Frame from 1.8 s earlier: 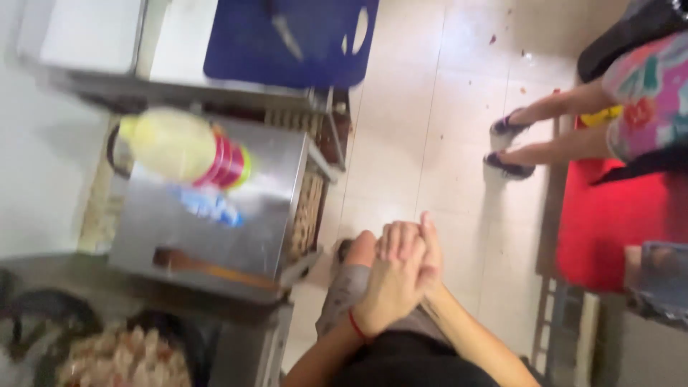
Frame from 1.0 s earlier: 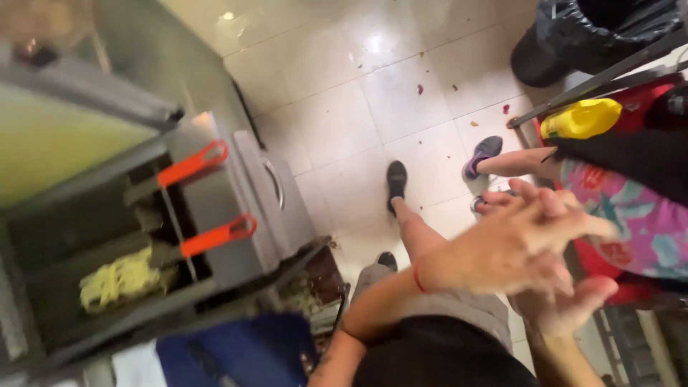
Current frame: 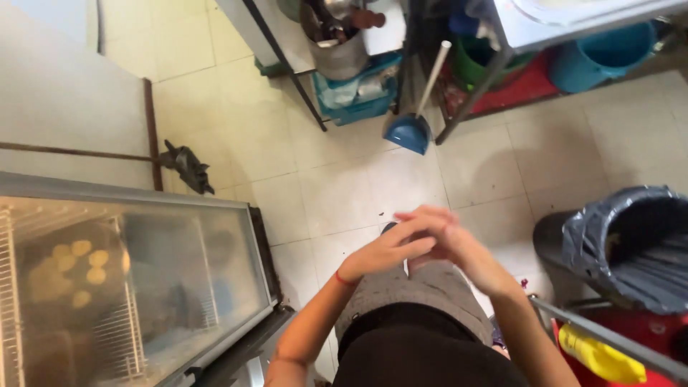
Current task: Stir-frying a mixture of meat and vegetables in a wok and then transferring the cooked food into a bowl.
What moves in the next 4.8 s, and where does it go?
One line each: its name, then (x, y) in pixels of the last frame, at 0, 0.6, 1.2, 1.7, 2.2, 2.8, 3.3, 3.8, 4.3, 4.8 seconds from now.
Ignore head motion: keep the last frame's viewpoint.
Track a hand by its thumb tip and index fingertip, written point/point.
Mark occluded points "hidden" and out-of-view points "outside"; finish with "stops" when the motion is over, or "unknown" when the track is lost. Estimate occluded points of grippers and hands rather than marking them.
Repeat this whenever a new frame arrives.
patterned bowl with tan rim: hidden hidden hidden hidden (191, 370) outside outside outside outside outside
left hand: (438, 240)/(456, 225) (331, 71)/(337, 56) (289, 61)/(286, 56) (296, 299)/(293, 287) outside outside outside outside outside outside
right hand: (453, 225)/(402, 228) outside unknown

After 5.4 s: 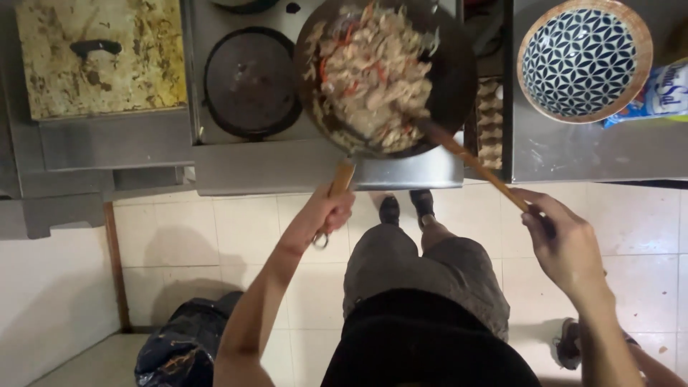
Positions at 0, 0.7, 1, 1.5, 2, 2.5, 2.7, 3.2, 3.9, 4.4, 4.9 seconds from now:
long wooden spoon: (480, 170) (590, 210) (623, 187) (615, 175) (636, 164) (656, 179) (599, 182) (608, 158) (647, 166) (620, 206) (606, 160)
black wok with wooden handle: (385, 73) (426, 84) (469, 76) (490, 75) (488, 53) (491, 39) (497, 38) (498, 46) (503, 41) (493, 49) (491, 50)
stir-fried meat and vegetables: (373, 75) (422, 72) (472, 60) (499, 55) (503, 38) (507, 32) (513, 29) (514, 35) (526, 28) stops
left hand: (356, 196)/(339, 210) (401, 289)/(378, 299) (436, 267)/(418, 273) (469, 246)/(449, 252) (488, 222)/(468, 239) (485, 211)/(465, 227) (489, 215)/(470, 231) (489, 221)/(468, 238) (492, 227)/(469, 241) (477, 228)/(455, 244) (467, 231)/(446, 247)
right hand: (529, 221)/(523, 200) (628, 236)/(584, 194) (654, 216)/(621, 174) (628, 207)/(617, 165) (639, 188)/(633, 166) (659, 198)/(649, 176) (611, 199)/(592, 180) (608, 183)/(606, 160) (646, 194)/(645, 175) (623, 221)/(609, 207) (608, 184)/(602, 161)

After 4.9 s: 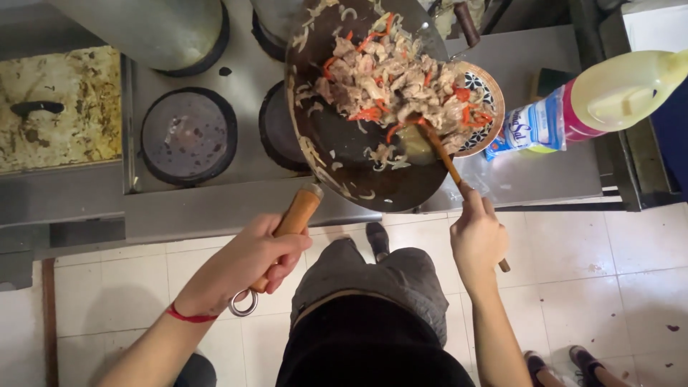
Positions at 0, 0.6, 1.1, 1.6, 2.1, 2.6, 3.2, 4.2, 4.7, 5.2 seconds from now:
long wooden spoon: (460, 185) (460, 183) (480, 177) (418, 167) (458, 172) (490, 167) (454, 182) (460, 179) (489, 171) (512, 23)
black wok with wooden handle: (373, 101) (365, 83) (370, 90) (375, 95) (388, 93) (400, 89) (407, 85) (396, 68) (380, 82) (382, 79)
stir-fried meat and vegetables: (403, 88) (388, 75) (396, 77) (396, 76) (436, 97) (441, 98) (450, 98) (448, 76) (434, 79) (435, 83)
left hand: (310, 247)/(291, 262) (309, 224)/(291, 240) (310, 222)/(294, 235) (310, 228)/(295, 238) (323, 226)/(308, 239) (327, 209)/(322, 218) (335, 205)/(327, 216) (320, 202)/(309, 214) (312, 216)/(294, 232) (306, 205)/(277, 223)
right hand: (467, 205)/(460, 187) (470, 201)/(460, 184) (489, 197)/(480, 177) (435, 192)/(424, 172) (468, 190)/(458, 175) (501, 195)/(494, 183) (462, 202)/(455, 183) (472, 197)/(461, 182) (499, 196)/(493, 176) (552, 49)/(518, 19)

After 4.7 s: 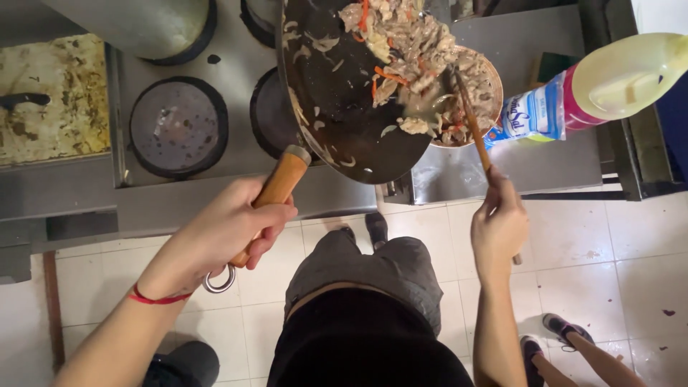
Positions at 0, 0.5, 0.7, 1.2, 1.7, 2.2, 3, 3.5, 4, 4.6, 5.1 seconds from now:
long wooden spoon: (485, 162) (512, 4) (517, 32) (540, 80) (572, 36) (507, 120) (501, 142) (442, 131) (423, 141) (498, 99) (548, 56)
black wok with wooden handle: (365, 71) (367, 68) (366, 52) (395, 40) (423, 27) (428, 36) (417, 38) (432, 39) (399, 54) (388, 65) (431, 31)
stir-fried meat and vegetables: (425, 67) (432, 70) (433, 81) (443, 92) (451, 86) (449, 100) (457, 103) stops
left hand: (296, 214)/(276, 231) (289, 202)/(259, 222) (288, 186)/(258, 203) (301, 151)/(273, 167) (312, 141)/(302, 147) (313, 144)/(301, 145) (301, 150)/(288, 151) (310, 156)/(286, 161) (300, 141)/(265, 162) (276, 174)/(246, 189) (288, 160)/(270, 169)
right hand: (494, 188)/(488, 167) (553, 32)/outside (546, 56)/(516, 25) (571, 110)/(538, 71) (585, 61)/(565, 27) (537, 152)/(513, 118) (518, 183)/(512, 147) (439, 185)/(447, 151) (439, 186)/(438, 159) (515, 137)/(514, 95) unknown

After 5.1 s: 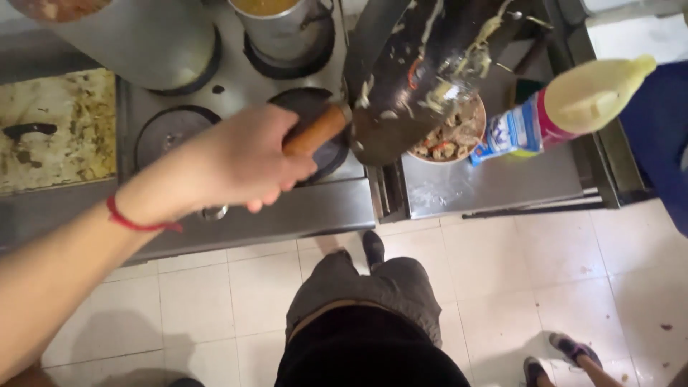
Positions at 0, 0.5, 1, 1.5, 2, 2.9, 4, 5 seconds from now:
long wooden spoon: (524, 82) (578, 31) (427, 178) (453, 166) (474, 159) (423, 231) outside (366, 351)
black wok with wooden handle: (428, 59) (417, 43) (434, 66) (360, 107) (271, 112) (295, 123) hidden hidden
left hand: (309, 167)/(293, 175) (303, 157)/(283, 162) (337, 148)/(315, 155) (279, 190)/(252, 202) (247, 228)/(245, 232) (254, 215)/(260, 215) outside (227, 339)/(228, 319)

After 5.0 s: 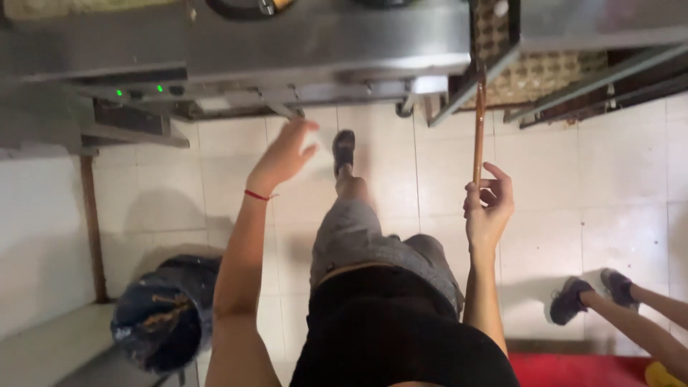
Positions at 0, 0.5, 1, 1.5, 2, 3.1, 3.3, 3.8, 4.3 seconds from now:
long wooden spoon: (478, 156) outside outside outside outside outside outside outside outside
left hand: (316, 144)/(317, 125) outside outside outside outside outside outside outside outside
right hand: (472, 182)/(483, 164) outside outside outside outside outside (478, 12)/outside (538, 7)/outside (538, 24)/(550, 16)

